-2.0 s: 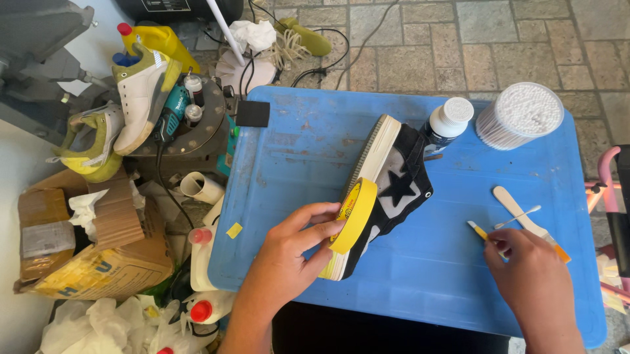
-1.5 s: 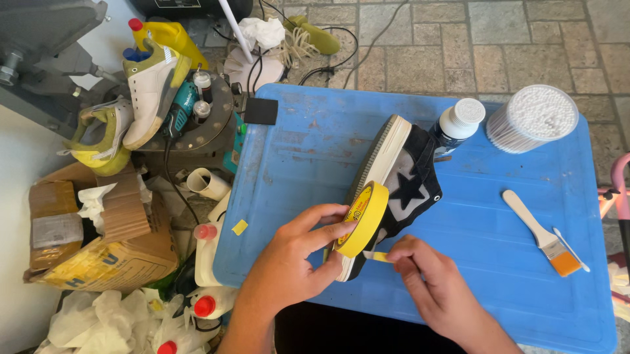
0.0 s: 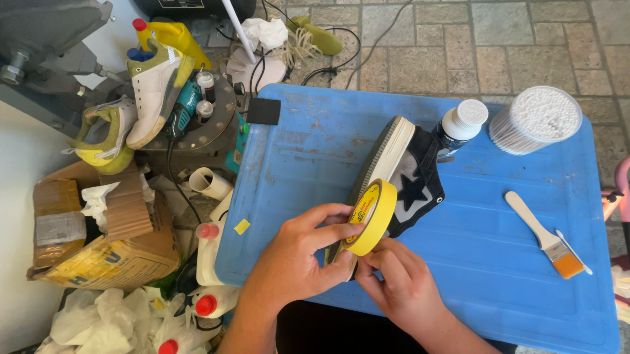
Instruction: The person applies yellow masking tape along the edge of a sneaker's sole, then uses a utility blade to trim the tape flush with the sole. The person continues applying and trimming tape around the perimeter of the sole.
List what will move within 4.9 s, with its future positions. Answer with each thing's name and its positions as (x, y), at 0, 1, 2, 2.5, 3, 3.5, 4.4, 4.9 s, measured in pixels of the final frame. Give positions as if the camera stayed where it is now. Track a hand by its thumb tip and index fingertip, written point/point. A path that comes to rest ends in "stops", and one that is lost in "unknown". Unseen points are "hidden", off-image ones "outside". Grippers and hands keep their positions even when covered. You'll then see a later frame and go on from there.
black and grey star sneaker: (399, 190) (392, 196) (388, 193) (388, 197) stops
yellow masking tape roll: (371, 217) (330, 183) (311, 198) (307, 215) stops
blade wrapped in yellow tape: hidden (373, 245) (397, 231) (406, 245) (406, 248) (400, 248) (391, 246) (396, 246)
left hand: (348, 253)/(362, 225) (324, 214)/(341, 205) (317, 218)/(325, 223) (326, 242)/(326, 235) (345, 254)/(340, 240) (349, 254)/(336, 243) (351, 257)/(338, 247) (350, 272)/(339, 246)
right hand: (359, 263)/(371, 259) (382, 256)/(384, 251) (394, 232)/(396, 229) (402, 244)/(401, 242) (401, 249)/(400, 245) (398, 250)/(398, 246) (392, 249)/(390, 241) (392, 250)/(391, 244)

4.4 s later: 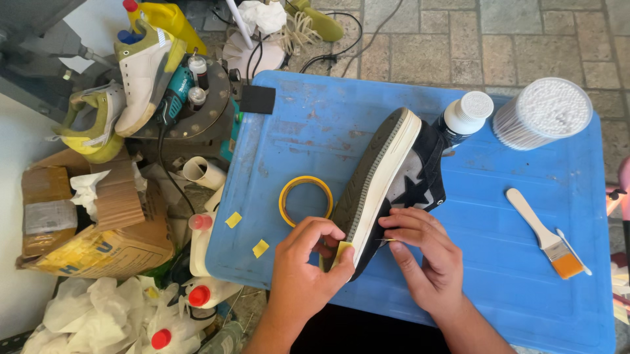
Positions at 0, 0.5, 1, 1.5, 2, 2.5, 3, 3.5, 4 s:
black and grey star sneaker: (392, 192) (390, 192) (391, 193) (380, 192) (390, 196) (373, 196) (374, 194) (367, 196) (368, 196)
blade wrapped in yellow tape: (391, 240) (396, 240) (399, 243) (410, 249) (432, 236) (440, 200) (471, 231) (467, 277) (473, 285)
left hand: (350, 250)/(337, 239) (349, 265)/(338, 239) (351, 245)/(338, 235) (342, 225)/(337, 188) (363, 198)/(355, 153) (387, 250)/(323, 205) (415, 271)/(403, 250) (429, 277)/(410, 252) (412, 269)/(409, 248)
right hand: (393, 243)/(390, 235) (392, 244)/(392, 237) (391, 245)/(391, 237) (406, 252)/(403, 246) (438, 243)/(427, 239) (449, 204)/(438, 207) (468, 240)/(467, 232) (442, 277)/(445, 265) (432, 284)/(442, 272)

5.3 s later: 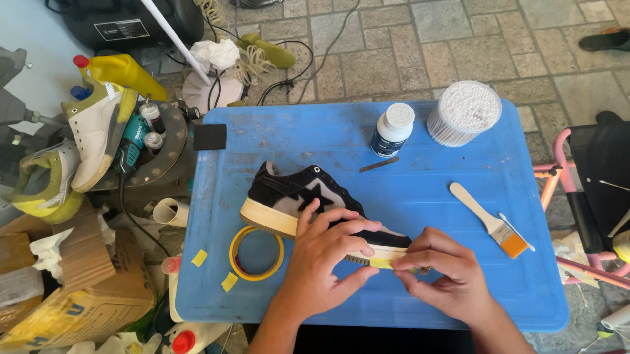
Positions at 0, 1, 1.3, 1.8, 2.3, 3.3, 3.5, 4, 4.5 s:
blade wrapped in yellow tape: (423, 270) (432, 273) (430, 263) (426, 230) (430, 218) (376, 249) stops
left hand: (379, 269)/(365, 250) (375, 276)/(366, 253) (363, 291)/(363, 252) (321, 252)/(330, 200) (380, 268)/(378, 237) (378, 255)/(376, 234) (378, 256)/(377, 233) (380, 257)/(375, 237) (379, 257)/(372, 250)
right hand: (397, 276)/(398, 264) (391, 287)/(399, 259) (402, 288)/(391, 246) (402, 252)/(389, 211) (412, 254)/(405, 201) (391, 262)/(386, 243) (393, 264)/(387, 243) (393, 265)/(388, 246) (395, 263)/(391, 245)

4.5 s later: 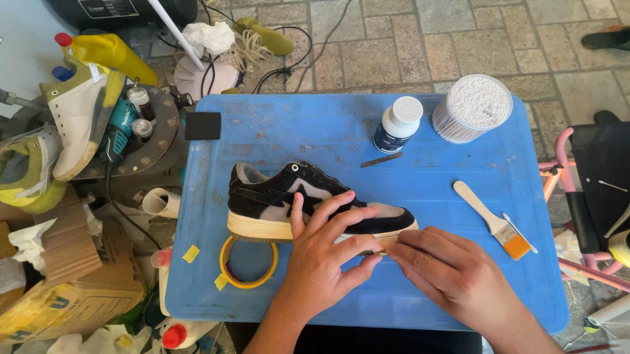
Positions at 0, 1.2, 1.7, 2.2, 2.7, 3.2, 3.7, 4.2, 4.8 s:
black and grey star sneaker: (313, 206) (313, 207) (313, 208) (315, 211) (315, 189) (318, 194) stops
blade wrapped in yellow tape: (380, 252) (382, 251) (410, 249) (430, 232) (433, 228) (424, 243) (407, 249) (405, 264) (398, 280)
left hand: (381, 259)/(374, 252) (381, 259)/(367, 246) (381, 257)/(366, 240) (367, 272)/(370, 234) (366, 219)/(370, 176) (406, 283)/(399, 264) (391, 271)/(388, 274) (394, 279)/(389, 267) (396, 275)/(392, 263)
right hand: (397, 266)/(395, 248) (398, 266)/(396, 248) (412, 258)/(415, 245) (433, 238)/(431, 231) (438, 226)/(438, 214) (434, 244)/(452, 237) (416, 259)/(416, 245) (406, 276)/(399, 264) (403, 285)/(390, 282)

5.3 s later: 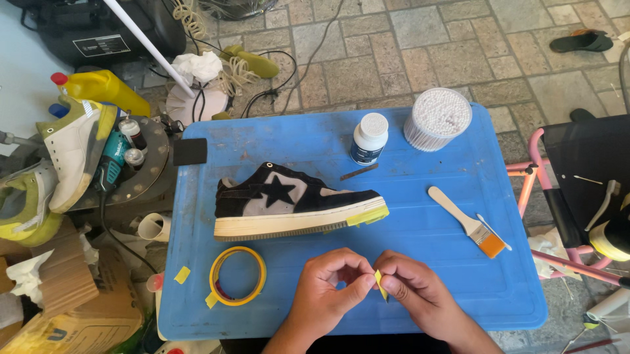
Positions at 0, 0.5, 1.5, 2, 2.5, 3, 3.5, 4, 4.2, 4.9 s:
blade wrapped in yellow tape: (381, 285) (382, 292) (363, 282) (356, 279) (364, 281) (363, 272) (363, 268) (379, 258) stops
bare metal utility blade: (358, 172) (358, 172) (358, 172) (358, 172) (367, 172) (401, 209) (410, 204) (393, 249) (388, 249) (383, 251)
left hand: (373, 278)/(369, 276) (376, 289)/(369, 286) (365, 275)/(360, 272) (358, 269)/(357, 264) (365, 277)/(366, 257) (367, 269)/(369, 258) (369, 261)/(369, 252) (380, 267)/(378, 255) stops
right hand: (383, 281)/(378, 288) (385, 289)/(379, 298) (364, 287)/(363, 279) (411, 223)/(409, 211) (382, 187)/(381, 176) (415, 221)/(417, 220) (423, 221)/(422, 210) (409, 266)/(399, 253) stops

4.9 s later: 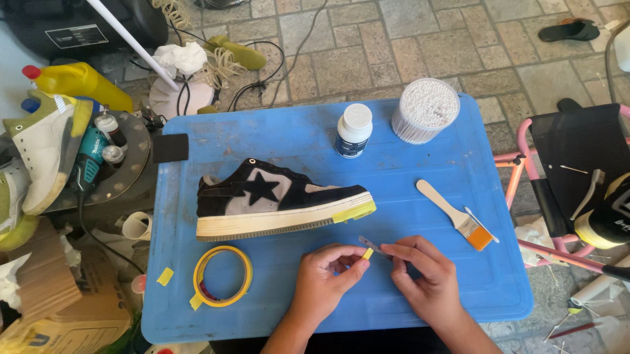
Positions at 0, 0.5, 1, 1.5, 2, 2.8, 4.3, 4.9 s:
blade wrapped in yellow tape: (367, 255) (363, 255) (363, 257) (364, 256) (366, 257) (370, 256) hidden (377, 267)
left hand: (367, 263)/(367, 250) (362, 264)/(361, 252) (361, 266)/(363, 255) (361, 264)/(363, 253) (362, 264)/(363, 257) (366, 264)/(366, 255) (376, 269)/(373, 259) (374, 270)/(377, 264)
right hand: (396, 262)/(385, 246) (389, 270)/(380, 249) (381, 271)/(376, 256) (389, 271)/(385, 255) (388, 273)/(382, 257) (384, 268)/(380, 252) stops

